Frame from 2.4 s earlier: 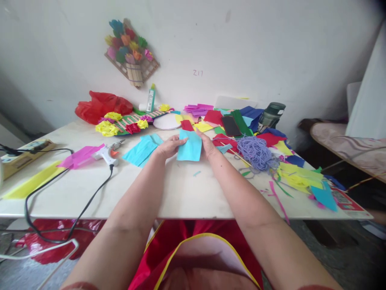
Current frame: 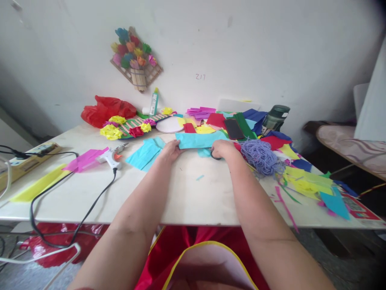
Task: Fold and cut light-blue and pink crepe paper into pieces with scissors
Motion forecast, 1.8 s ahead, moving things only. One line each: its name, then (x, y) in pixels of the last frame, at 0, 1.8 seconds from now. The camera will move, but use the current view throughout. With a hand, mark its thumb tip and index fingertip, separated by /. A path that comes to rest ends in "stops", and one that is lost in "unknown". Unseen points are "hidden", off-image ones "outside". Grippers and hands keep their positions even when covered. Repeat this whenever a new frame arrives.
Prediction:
black-handled scissors: (214, 154) (191, 126)
left hand: (180, 141)/(182, 137) (188, 137)/(190, 136)
right hand: (216, 155)/(213, 152) (190, 131)/(188, 121)

